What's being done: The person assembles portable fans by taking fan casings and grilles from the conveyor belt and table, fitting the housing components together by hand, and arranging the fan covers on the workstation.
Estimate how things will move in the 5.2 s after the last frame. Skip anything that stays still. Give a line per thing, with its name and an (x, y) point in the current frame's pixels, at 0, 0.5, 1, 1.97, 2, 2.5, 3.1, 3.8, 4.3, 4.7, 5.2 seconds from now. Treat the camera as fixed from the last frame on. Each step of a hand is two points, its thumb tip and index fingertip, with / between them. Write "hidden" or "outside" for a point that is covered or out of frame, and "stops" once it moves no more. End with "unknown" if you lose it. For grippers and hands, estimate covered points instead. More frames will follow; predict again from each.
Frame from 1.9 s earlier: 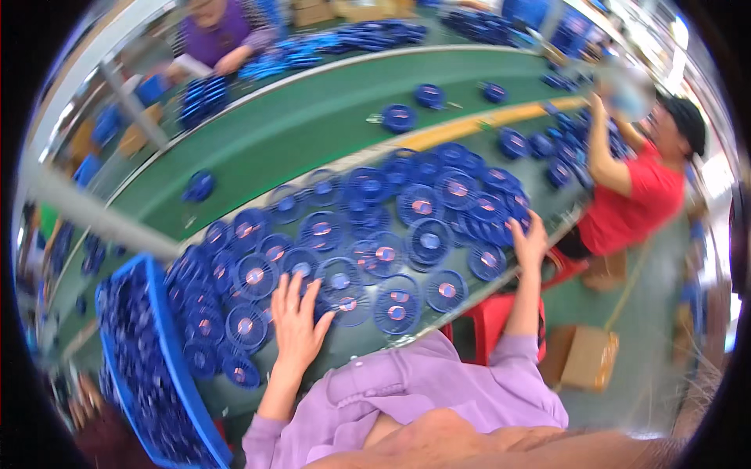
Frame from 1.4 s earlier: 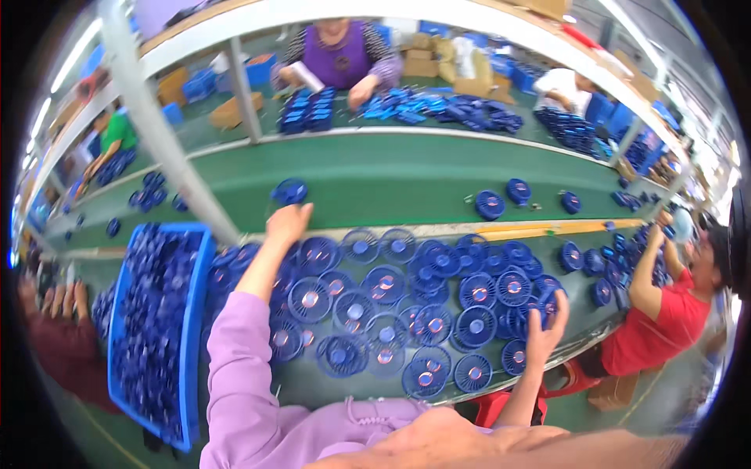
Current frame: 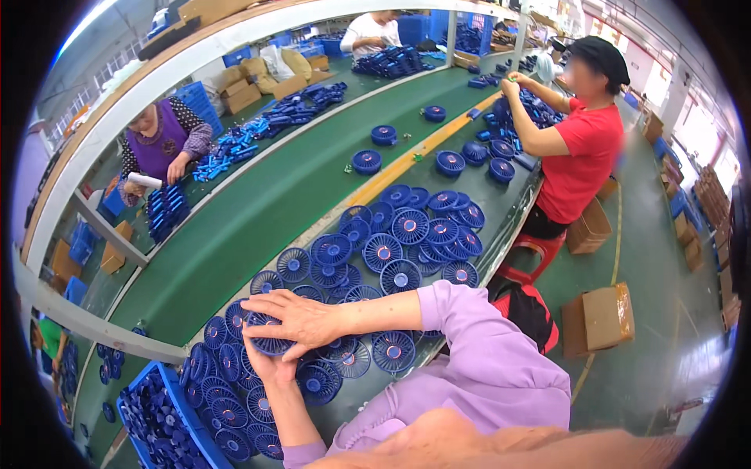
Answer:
blue fan casing with wired circuit board: (268, 337) (246, 337) (238, 326) (309, 207) (316, 196) (335, 168) stops
round blue fan grille: (270, 331) (252, 333) (244, 324) (309, 205) (315, 194) (334, 166) stops
blue fan casing with wired circuit board: hidden (142, 322) (142, 322) (142, 322) (142, 322) (155, 316) (184, 297) (236, 280) (258, 310) (251, 334) (228, 336)
round blue fan grille: hidden hidden hidden hidden hidden (336, 252) (333, 256) (297, 260) (266, 305) (256, 329) (235, 331)
left hand: (242, 326)/(257, 304) (245, 350)/(233, 334) (246, 333)/(227, 320) (259, 309)/(233, 295) (257, 305)/(232, 290) (193, 302)/(173, 299) (188, 296)/(179, 293) (246, 298)/(238, 278) (243, 319)/(251, 300) (230, 340)/(236, 314) (247, 340)/(220, 328)
right hand: (290, 359)/(250, 333) (256, 346)/(240, 321) (244, 318)/(232, 309) (292, 221)/(295, 196) (306, 219)/(305, 191) (354, 275)/(334, 245) (351, 275)/(334, 246) (306, 263)/(296, 252) (275, 302)/(254, 280) (274, 360)/(239, 307) (248, 330)/(229, 317)

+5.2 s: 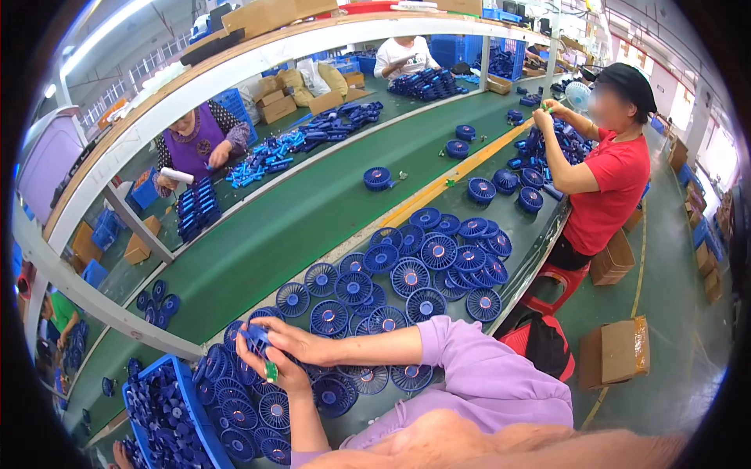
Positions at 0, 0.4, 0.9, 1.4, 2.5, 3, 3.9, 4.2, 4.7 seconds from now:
blue fan casing with wired circuit board: (252, 340) (314, 226) (354, 213) stops
round blue fan grille: (258, 337) (316, 225) (354, 213) stops
stack of blue fan grilles: hidden (473, 228) (473, 228) (479, 229) (482, 215) (316, 311) (291, 341) stops
round blue fan grille: hidden hidden hidden hidden hidden hidden (433, 216) (408, 194) (311, 288)
left hand: (268, 346)/(242, 331) (308, 337)/(291, 319) (321, 349)/(316, 334) (319, 361)/(314, 346) (316, 375)/(309, 363) (318, 370)/(295, 348) (323, 369)/(309, 349) (314, 371)/(300, 352) (307, 380)/(296, 363)
right hand: (270, 336)/(252, 322) (308, 226)/(323, 209) (453, 214)/(468, 193) (475, 226)/(491, 219) (488, 209)/(494, 213) (320, 303)/(320, 294) (432, 217)/(446, 204) (411, 199)/(414, 191) (326, 290)/(319, 280)

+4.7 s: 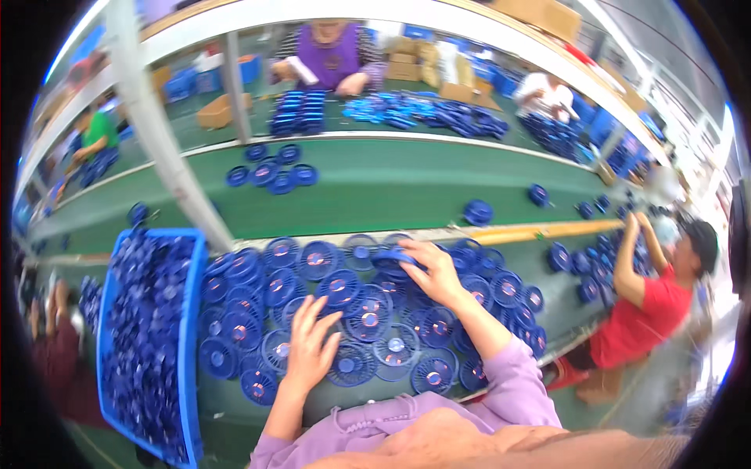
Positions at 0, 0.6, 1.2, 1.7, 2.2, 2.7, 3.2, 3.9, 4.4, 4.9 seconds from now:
round blue fan grille: (393, 254) (477, 203) (410, 222) (414, 222) (427, 230) (445, 240) (391, 283) (341, 288) (464, 213) (471, 187)
blue fan casing with wired circuit board: hidden (223, 210) (223, 210) (259, 207) (293, 205) (349, 241) (374, 283) (341, 286) (464, 214) (468, 190)
small bunch of blue fan grilles: (303, 175) (303, 175) (303, 175) (303, 175) (303, 175) (303, 175) (303, 175) (303, 175) (303, 175) (386, 168)
left hand: (337, 336)/(339, 316) (333, 332)/(337, 318) (294, 279)/(292, 257) (238, 200)/(223, 194) (277, 198)/(274, 199) (311, 224)/(327, 217) (313, 266)/(330, 254) (358, 288)/(339, 264) (286, 365)/(279, 351) (276, 354)/(268, 340)
right hand: (407, 265)/(405, 252) (469, 203)/(473, 205) (407, 238)/(413, 214) (418, 233)/(422, 212) (422, 235)/(429, 214) (368, 256)/(374, 209) (340, 316)/(337, 261) (363, 261)/(352, 240) (461, 208)/(473, 191) (377, 188)/(383, 161)

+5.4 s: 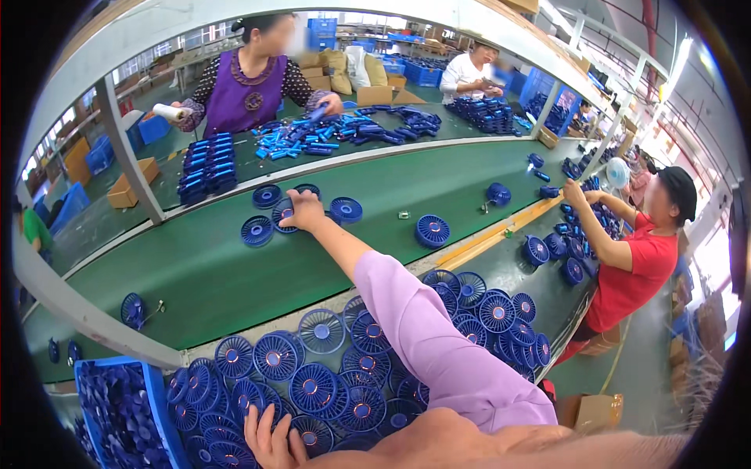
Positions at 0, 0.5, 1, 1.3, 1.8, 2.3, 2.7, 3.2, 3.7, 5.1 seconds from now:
small bunch of blue fan grilles: (289, 215) (404, 211) (475, 268) stops
small bunch of blue fan grilles: (345, 210) (345, 210) (345, 210) (361, 197) (373, 256) (383, 252) (390, 249) (397, 247) (397, 247) hidden
small stack of blue fan grilles: (266, 196) (266, 196) (266, 196) (266, 196) (266, 196) (313, 185) (315, 219) (341, 246) (385, 235) (498, 254)
left hand: (292, 434)/(282, 418) (313, 413)/(314, 404) (315, 410)/(312, 400) (312, 412)/(308, 404) (315, 412)/(313, 402) (322, 416)/(319, 404) (318, 413)/(315, 402) (315, 411)/(312, 400) (312, 409)/(310, 399) (302, 401)/(302, 391)
right hand: (282, 224)/(292, 190) (406, 223)/(402, 195) (441, 251)/(444, 235) (335, 209)/(339, 182) (337, 243)/(350, 238) (305, 199)/(314, 187) (314, 237)/(318, 210) (346, 263)/(342, 230) (384, 261)/(391, 222) (500, 262)/(491, 259)

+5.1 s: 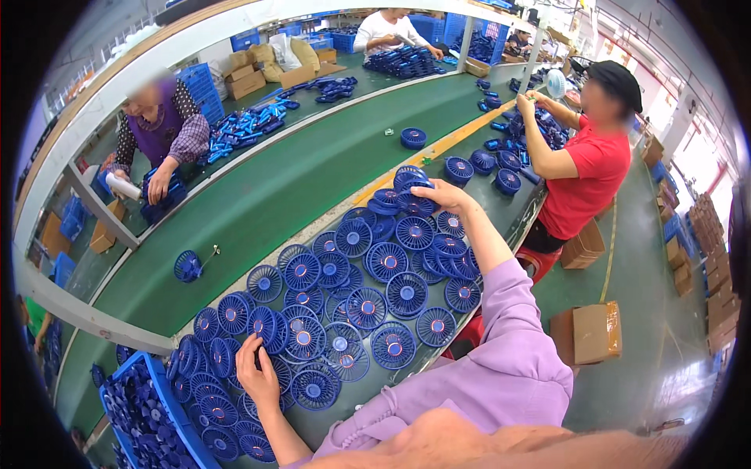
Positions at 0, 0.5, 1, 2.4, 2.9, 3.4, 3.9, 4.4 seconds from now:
small stack of blue fan grilles: (412, 183) (423, 202) (425, 211) (425, 211) (425, 211) (425, 211) hidden hidden
round blue fan grille: hidden (431, 183) (450, 180) (436, 191) (469, 222) (460, 206) (334, 339) (315, 370)
blue fan casing with wired circuit board: (188, 266) (188, 266) (188, 266) (223, 239) (229, 255) (212, 285) (324, 365) (303, 391)
left hand: (261, 351)/(259, 341) (259, 351)/(257, 343) (261, 352)/(257, 343) (227, 246)/(225, 229) (226, 245)/(225, 236) (192, 282)/(201, 272) (287, 357)/(304, 335) (302, 396)/(282, 379)
right hand: (412, 189)/(409, 189) (436, 185)/(435, 188) (448, 185)/(454, 181) (436, 195)/(442, 191) (468, 225)/(474, 220) (458, 213)/(461, 211) (343, 355)/(325, 329) (323, 407)/(288, 363)

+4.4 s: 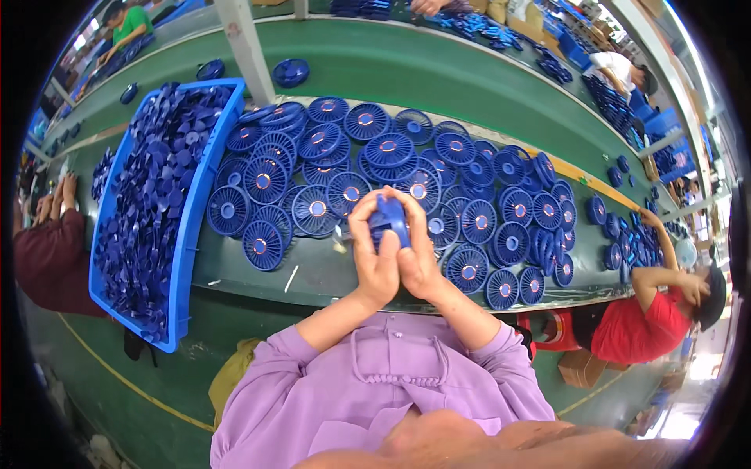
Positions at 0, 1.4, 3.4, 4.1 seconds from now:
round blue fan grille: (395, 223) (547, 96) stops
blue fan casing with wired circuit board: (386, 224) (546, 98) stops
blue fan casing with wired circuit board: (290, 73) (325, 77) (464, 76) (488, 79)
round blue fan grille: (366, 122) (363, 124) (465, 74) (490, 76)
left hand: (384, 227)/(377, 198) (309, 77)/(303, 75) (386, 182)/(393, 177) (397, 197)/(403, 193)
right hand: (400, 251)/(398, 190) (351, 151)/(354, 109) (447, 95)/(452, 86) (521, 150)/(538, 145)

